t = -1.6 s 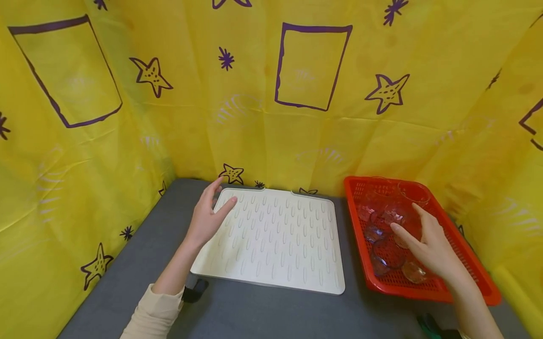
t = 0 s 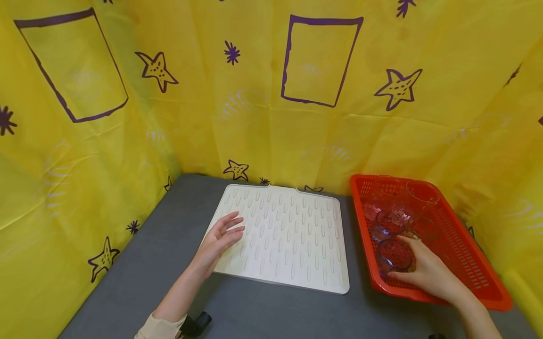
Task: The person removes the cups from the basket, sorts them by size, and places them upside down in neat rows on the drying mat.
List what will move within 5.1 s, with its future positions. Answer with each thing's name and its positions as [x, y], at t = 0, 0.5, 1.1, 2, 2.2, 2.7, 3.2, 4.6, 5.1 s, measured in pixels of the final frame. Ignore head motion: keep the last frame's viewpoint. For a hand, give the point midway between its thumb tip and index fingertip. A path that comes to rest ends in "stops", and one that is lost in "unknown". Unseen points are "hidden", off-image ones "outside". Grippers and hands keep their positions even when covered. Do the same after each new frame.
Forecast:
blue-gray glass cup: [392, 257] [392, 257] [393, 257] [399, 238] [391, 235] [355, 234] [323, 238] [295, 249] [294, 242]
left hand: [236, 224] [237, 226] [242, 227] [253, 231] [256, 232] [267, 237] [279, 243] [290, 249] [284, 242]
right hand: [392, 257] [390, 258] [390, 256] [400, 233] [393, 229] [354, 229] [320, 234] [295, 247] [294, 248]

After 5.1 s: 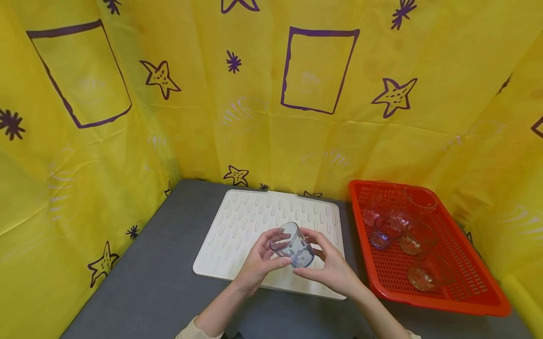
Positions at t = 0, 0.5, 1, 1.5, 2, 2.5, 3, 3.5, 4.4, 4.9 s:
blue-gray glass cup: [294, 246] [294, 248] [298, 262] [299, 260] [294, 252] [287, 250] [275, 223] [259, 205] [249, 202] [250, 203]
left hand: [283, 246] [282, 248] [283, 256] [281, 257] [276, 251] [265, 249] [217, 237] [212, 250] stops
right hand: [294, 251] [293, 253] [296, 267] [298, 262] [297, 253] [291, 249] [276, 221] [259, 201] [245, 198] [254, 200]

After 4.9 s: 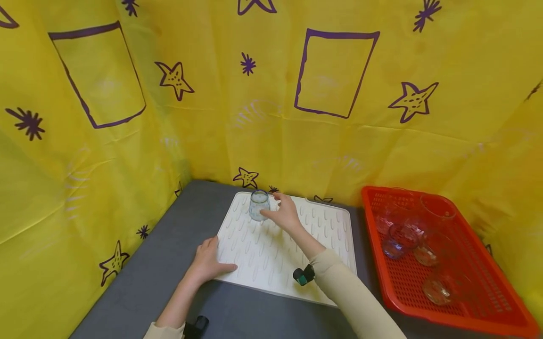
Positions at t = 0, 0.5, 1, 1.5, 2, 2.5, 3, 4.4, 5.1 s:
pale green glass cup: [448, 288] [448, 288] [448, 288] [448, 288] [448, 288] [451, 286] [450, 286] [445, 267] [406, 251]
right hand: [264, 203] [304, 218] [387, 239] [443, 250] [459, 269] [455, 278] [450, 281] [446, 261] [403, 243]

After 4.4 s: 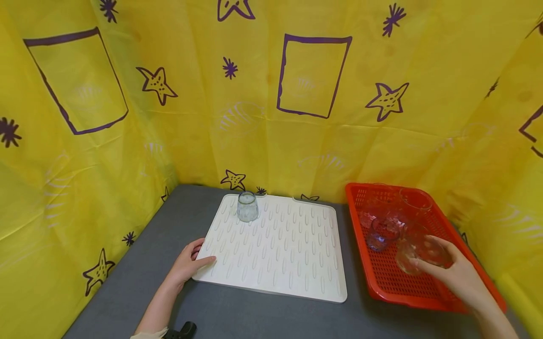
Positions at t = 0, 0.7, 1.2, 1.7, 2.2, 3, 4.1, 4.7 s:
pale green glass cup: [420, 254] [382, 240] [353, 241] [327, 247] [311, 255] [301, 259] [297, 246] [301, 258]
left hand: [205, 251] [205, 250] [218, 245] [263, 245] [290, 253] [294, 258] [279, 242] [282, 255]
right hand: [422, 249] [381, 234] [349, 235] [321, 245] [307, 254] [297, 260] [299, 252] [301, 264]

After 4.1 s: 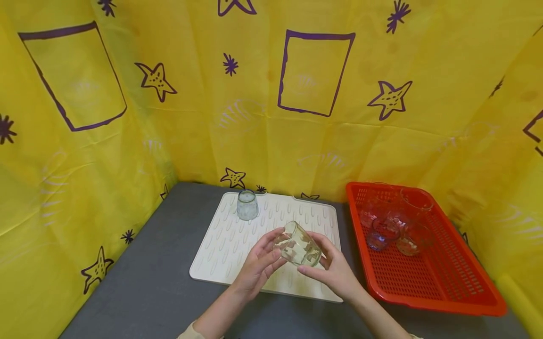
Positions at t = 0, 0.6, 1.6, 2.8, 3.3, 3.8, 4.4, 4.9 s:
pale green glass cup: [298, 246] [301, 259] [297, 256] [281, 211] [275, 208] stops
left hand: [280, 241] [282, 255] [278, 254] [204, 242] [205, 246] stops
right hand: [299, 252] [301, 264] [299, 258] [279, 207] [274, 204] [271, 204] [277, 203] [304, 206]

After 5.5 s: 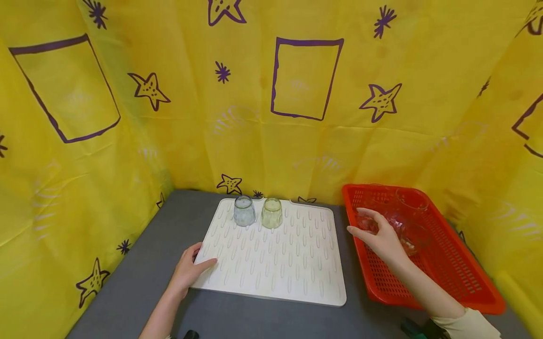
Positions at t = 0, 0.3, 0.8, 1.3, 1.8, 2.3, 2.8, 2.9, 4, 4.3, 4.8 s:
pale green glass cup: [413, 241] [413, 241] [413, 241] [413, 241] [413, 241] [411, 241] [411, 241] [412, 241] [418, 231] [403, 224] [361, 222]
right hand: [353, 219] [383, 220] [409, 227] [421, 234] [421, 238] [415, 238] [412, 238] [411, 238] [415, 226] [402, 221] [361, 221]

